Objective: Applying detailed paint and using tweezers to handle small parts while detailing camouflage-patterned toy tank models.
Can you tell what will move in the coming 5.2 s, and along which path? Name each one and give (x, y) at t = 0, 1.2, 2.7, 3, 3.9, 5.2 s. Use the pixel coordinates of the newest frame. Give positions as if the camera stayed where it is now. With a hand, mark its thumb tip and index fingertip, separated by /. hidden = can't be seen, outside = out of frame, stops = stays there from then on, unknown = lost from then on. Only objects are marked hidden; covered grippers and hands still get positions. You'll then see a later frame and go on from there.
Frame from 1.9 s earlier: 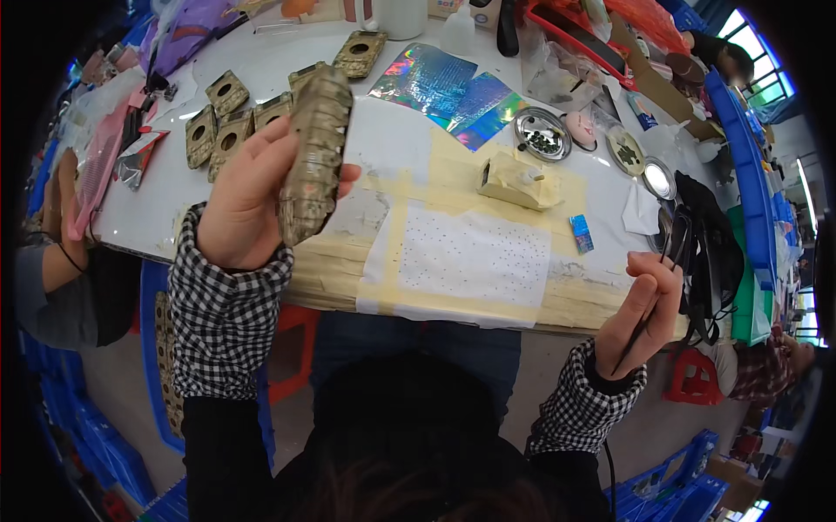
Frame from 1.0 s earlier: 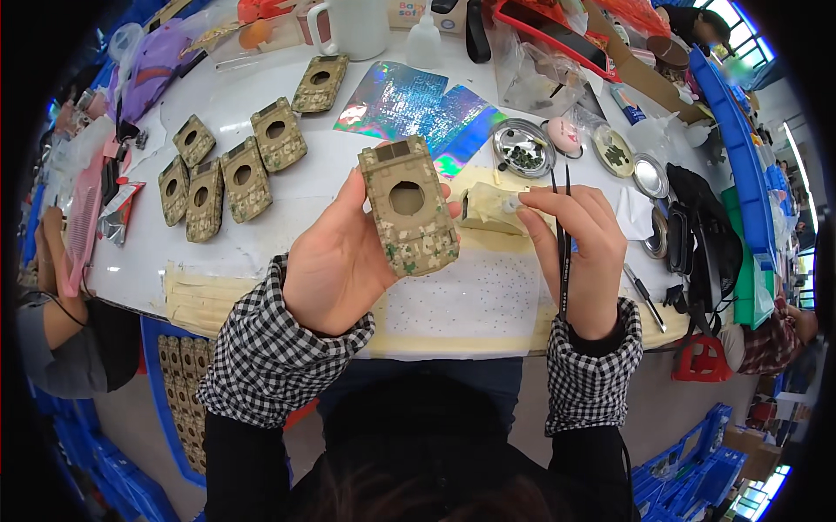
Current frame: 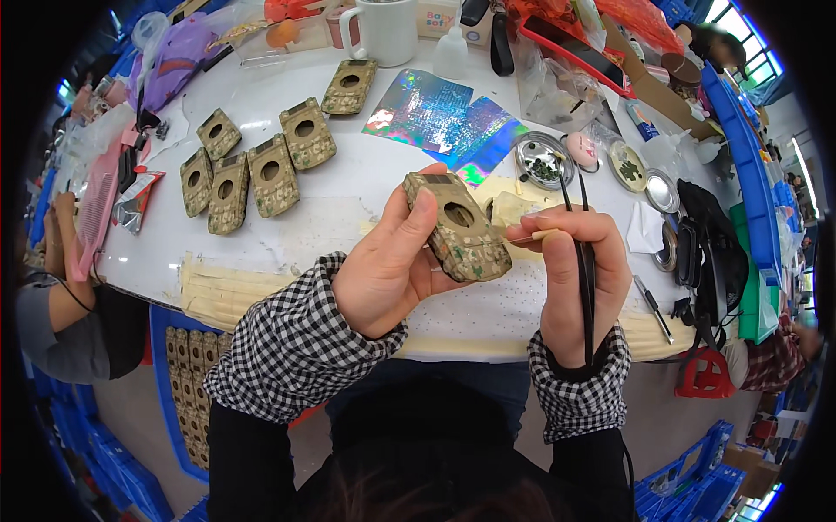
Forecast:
camouflage toy tank hull: (457, 227) (451, 221) (431, 203) (432, 204) (431, 207) (447, 230)
black tweezers: (584, 265) (623, 266) (534, 328) (524, 356) (560, 309) (577, 258)
thin glue applicator stick: (533, 236) (574, 213) (531, 212) stops
left hand: (417, 183)/(453, 169) (410, 178)/(446, 168) (381, 166)/(425, 152) (380, 166)/(426, 151) (373, 165)/(424, 150) (419, 180)/(447, 179)
right hand: (545, 237)/(541, 221) (597, 217)/(597, 213) (492, 331)/(504, 314) (482, 347)/(492, 331) (535, 303)/(536, 301) (536, 254)/(539, 245)

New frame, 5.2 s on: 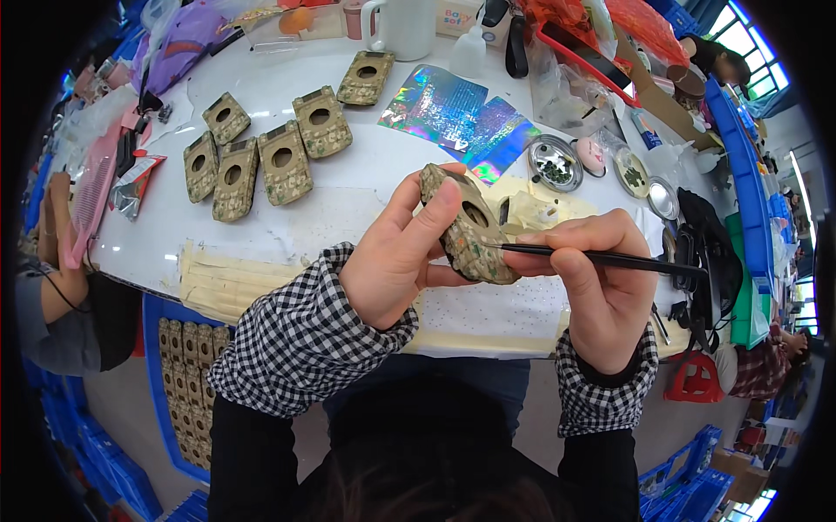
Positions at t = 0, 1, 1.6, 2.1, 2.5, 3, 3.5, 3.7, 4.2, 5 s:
right hand: (562, 252)/(561, 243) (558, 253)/(556, 240) (549, 258)/(550, 242) stops

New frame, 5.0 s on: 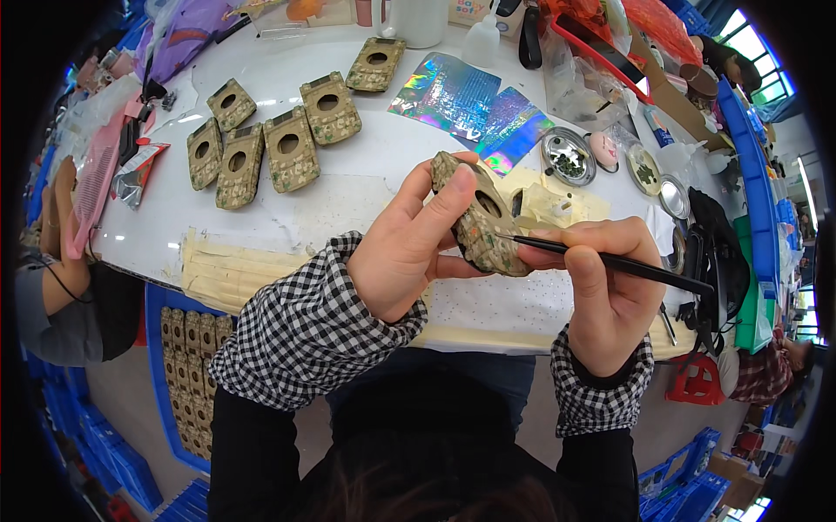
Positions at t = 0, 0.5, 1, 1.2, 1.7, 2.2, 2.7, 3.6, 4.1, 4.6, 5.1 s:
camouflage toy tank hull: (479, 216) (479, 216) (480, 213) (480, 212) (485, 221) (488, 225) (487, 223) (412, 271) (409, 294) (409, 302) (412, 306)
black tweezers: (607, 260) (607, 260) (638, 258) (601, 240) (650, 280) (599, 248) (610, 247) (623, 323) (633, 320) (616, 307) (615, 306)
thin glue applicator stick: (566, 205) (566, 205) (566, 205) (569, 203) (605, 240) (543, 224) (554, 221) (562, 207) stops
right hand: (565, 254)/(565, 243) (567, 252)/(569, 237) (617, 216)/(620, 206) (573, 212)/(587, 197) (594, 240)/(614, 225) (556, 224)/(554, 214) (575, 215)/(568, 211) (598, 319)/(602, 291) (608, 319)/(610, 313) (589, 310)/(590, 308) (590, 310)/(589, 308)

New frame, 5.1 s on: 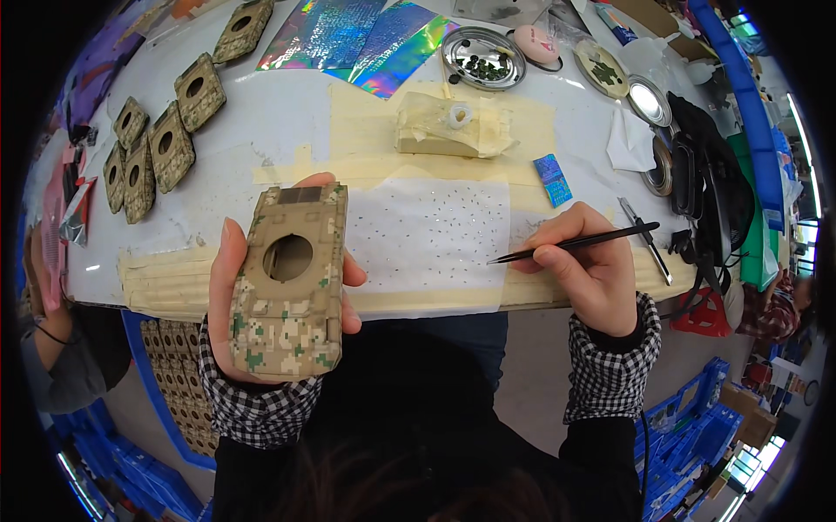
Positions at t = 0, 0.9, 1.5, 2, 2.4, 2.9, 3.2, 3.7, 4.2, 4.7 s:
camouflage toy tank hull: (289, 281) (291, 281) (291, 282) (292, 281) (291, 282) (293, 281) (326, 273) (406, 254) stops
black tweezers: (576, 243) (573, 246) (572, 247) (571, 245) (571, 244) (572, 244) (596, 232) (568, 284) (557, 283) (548, 287)
left hand: (220, 209)/(322, 183) (221, 212)/(331, 180) (221, 211)/(331, 179) (221, 212)/(331, 180) (222, 213)/(330, 181) (222, 212)/(332, 179) (246, 218)/(351, 186) (326, 205)/(411, 193) stops
right hand: (539, 251)/(541, 247) (530, 256)/(532, 249) (531, 256)/(533, 252) (532, 253)/(534, 249) (531, 254)/(533, 250) (536, 251)/(536, 247) (568, 230)/(566, 230) (517, 297)/(527, 259) (493, 291)/(501, 273) (501, 298)/(509, 265)

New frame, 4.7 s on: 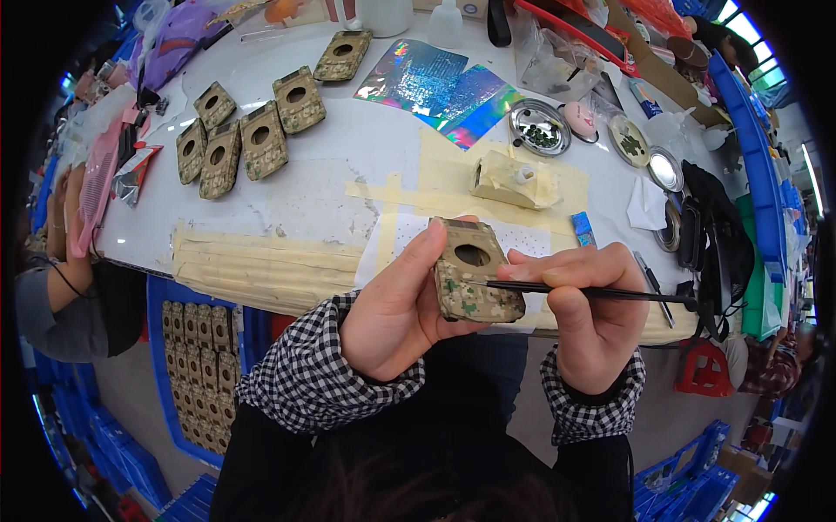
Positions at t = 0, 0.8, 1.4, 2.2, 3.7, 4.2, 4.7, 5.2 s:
camouflage toy tank hull: (477, 270) (475, 271) (466, 266) (462, 264) (466, 268) (460, 267) (433, 272) (424, 279)
black tweezers: (585, 291) (583, 294) (624, 245) (570, 203) (576, 259) (620, 225) (606, 245) (587, 310)
thin glue applicator stick: (529, 175) (529, 175) (529, 175) (527, 164) (517, 248) (567, 181) (526, 173) (526, 173)
left hand: (424, 219)/(486, 226) (420, 219)/(483, 226) (409, 216)/(472, 224) (407, 217)/(470, 225) (410, 216)/(478, 230) (403, 221)/(469, 228) (377, 224)/(447, 226) (371, 224)/(443, 225)
right hand: (557, 293)/(559, 279) (541, 298)/(547, 283) (598, 210)/(608, 195) (536, 171)/(547, 159) (536, 240)/(531, 236) (589, 178)/(588, 177) (576, 217)/(591, 179) (553, 306)/(555, 294)

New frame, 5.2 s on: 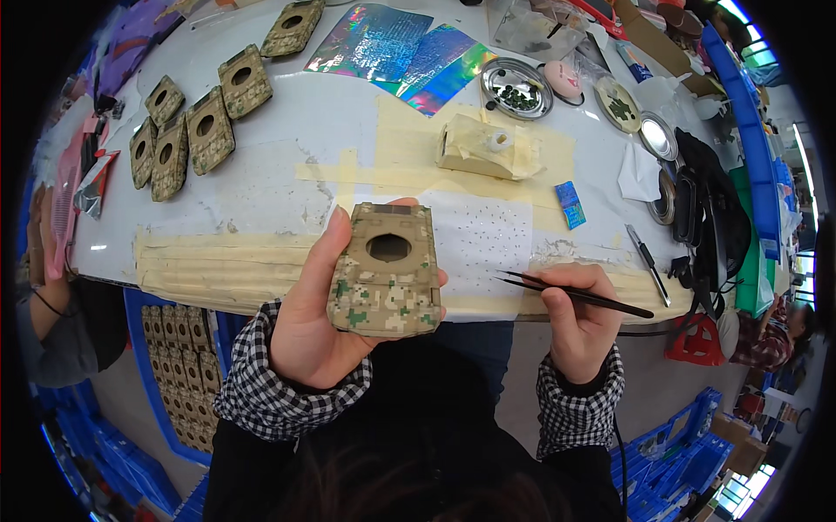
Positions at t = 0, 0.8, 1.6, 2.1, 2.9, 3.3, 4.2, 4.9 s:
camouflage toy tank hull: (387, 269) (389, 269) (407, 260) (415, 258) stops
black tweezers: (576, 294) hidden (597, 299) (565, 293) (559, 291) (558, 294) (558, 296) (619, 230)
left hand: (322, 212)/(406, 204) (323, 210)/(408, 202) (342, 204)/(422, 203) (354, 206)/(429, 209) stops

